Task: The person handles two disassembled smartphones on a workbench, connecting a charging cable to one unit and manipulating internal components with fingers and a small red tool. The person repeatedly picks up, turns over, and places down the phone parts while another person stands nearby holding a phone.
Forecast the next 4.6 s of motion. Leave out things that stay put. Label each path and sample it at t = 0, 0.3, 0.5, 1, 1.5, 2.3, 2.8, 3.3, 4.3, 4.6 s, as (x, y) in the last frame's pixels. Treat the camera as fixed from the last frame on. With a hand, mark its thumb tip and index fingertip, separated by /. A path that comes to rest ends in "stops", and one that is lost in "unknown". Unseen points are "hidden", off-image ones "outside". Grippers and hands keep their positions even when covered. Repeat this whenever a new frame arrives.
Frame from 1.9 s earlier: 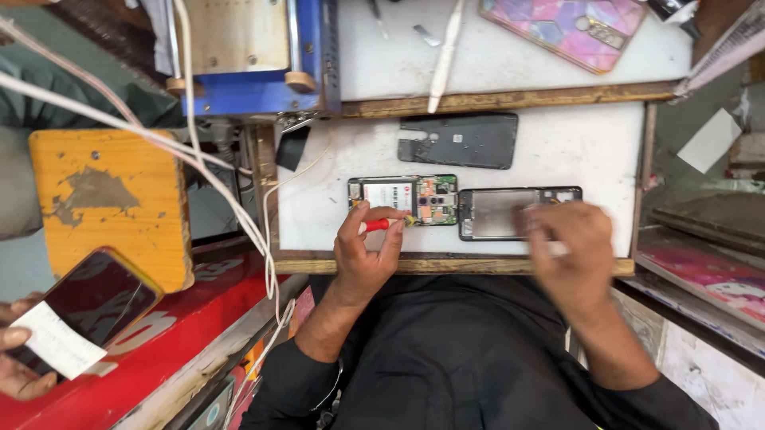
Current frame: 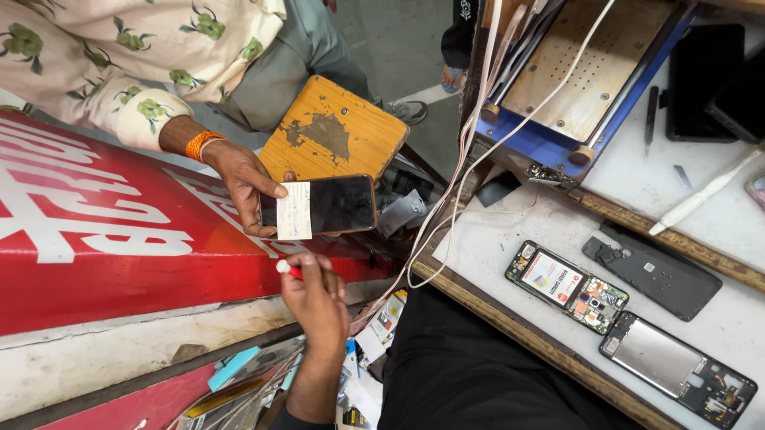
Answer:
small red screwdriver: (295, 272) (284, 243) (287, 243) (536, 310) hidden hidden (423, 241) (560, 331) (552, 305) (516, 291)
black smartphone in amber case: (320, 207) (323, 202) (339, 214) (398, 215) (449, 215) (458, 213) stops
white paper slip: (294, 210) (298, 206) (310, 210) (379, 230) (435, 246) (452, 240) stops
opened phone with battery and circuit board: (567, 287) (567, 287) (567, 287) (567, 287) (567, 287) (567, 287) (567, 287) (567, 287) (586, 300) (584, 298)
black phone midframe with metal plate: (678, 369) (678, 369) (678, 369) (678, 369) (678, 369) (678, 369) (678, 369) (678, 369) (704, 379) (728, 374)
left hand: (307, 256)/(310, 258) (294, 224)/(304, 215) (302, 227)/(310, 223) (524, 302)/(549, 306) (440, 283)/(453, 263) (456, 259)/(459, 231) (439, 243)/(423, 214) (560, 342)/(555, 326) (558, 316)/(555, 265) (531, 300)/(520, 259)

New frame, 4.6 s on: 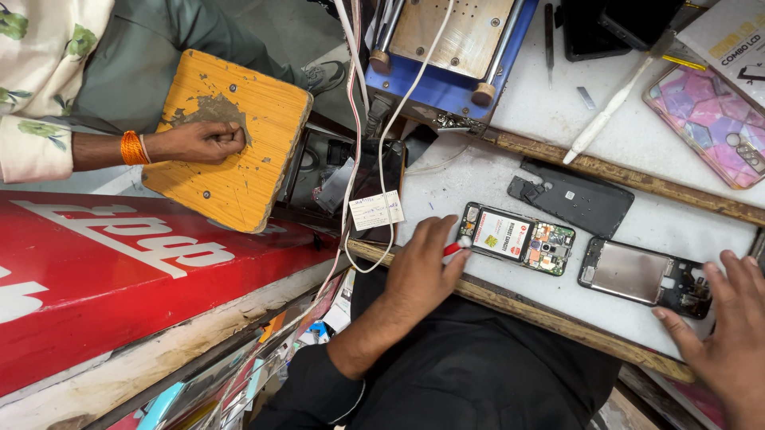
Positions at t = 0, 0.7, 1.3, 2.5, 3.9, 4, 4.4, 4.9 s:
small red screwdriver: (452, 248) (474, 263) (480, 229) (354, 207) (380, 180) (380, 182) (381, 179) (357, 208)
black smartphone in amber case: (377, 189) (377, 189) (377, 189) (377, 189) (383, 172) (384, 174) (384, 174) (378, 184)
white paper slip: (377, 210) (377, 210) (377, 210) (371, 216) (439, 151) stops
left hand: (467, 254)/(450, 215) (474, 266)/(474, 235) (474, 238)/(473, 216) (379, 220)/(348, 191) (402, 201)/(374, 164) (402, 201)/(372, 161) (399, 191)/(371, 161) (377, 207)/(361, 187)
right hand: (659, 308)/(706, 273) (532, 295)/(544, 258) (532, 292)/(554, 260) (612, 310)/(647, 288) (625, 314)/(655, 296) stops

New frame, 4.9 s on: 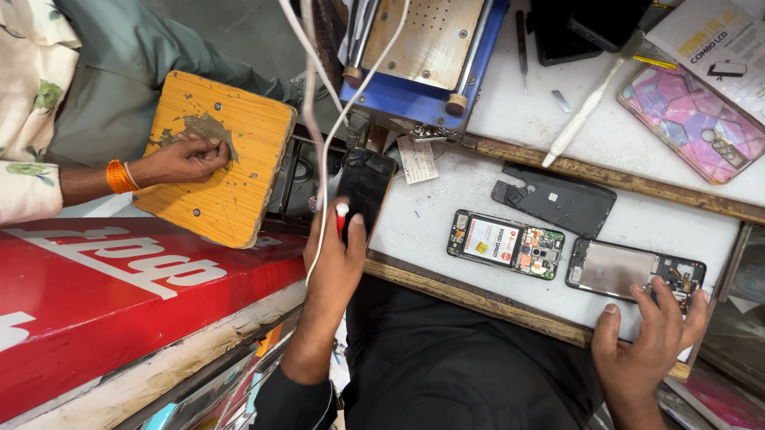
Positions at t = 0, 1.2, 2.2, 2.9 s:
small red screwdriver: (341, 221) (447, 237) (426, 230) (469, 228)
left hand: (360, 219)/(343, 200) (460, 246)/(446, 233) (434, 232)/(429, 215) (477, 234)/(472, 223)
right hand: (614, 309)/(636, 291) (580, 319)/(584, 311) (576, 308)/(579, 298) (553, 306)/(555, 296)

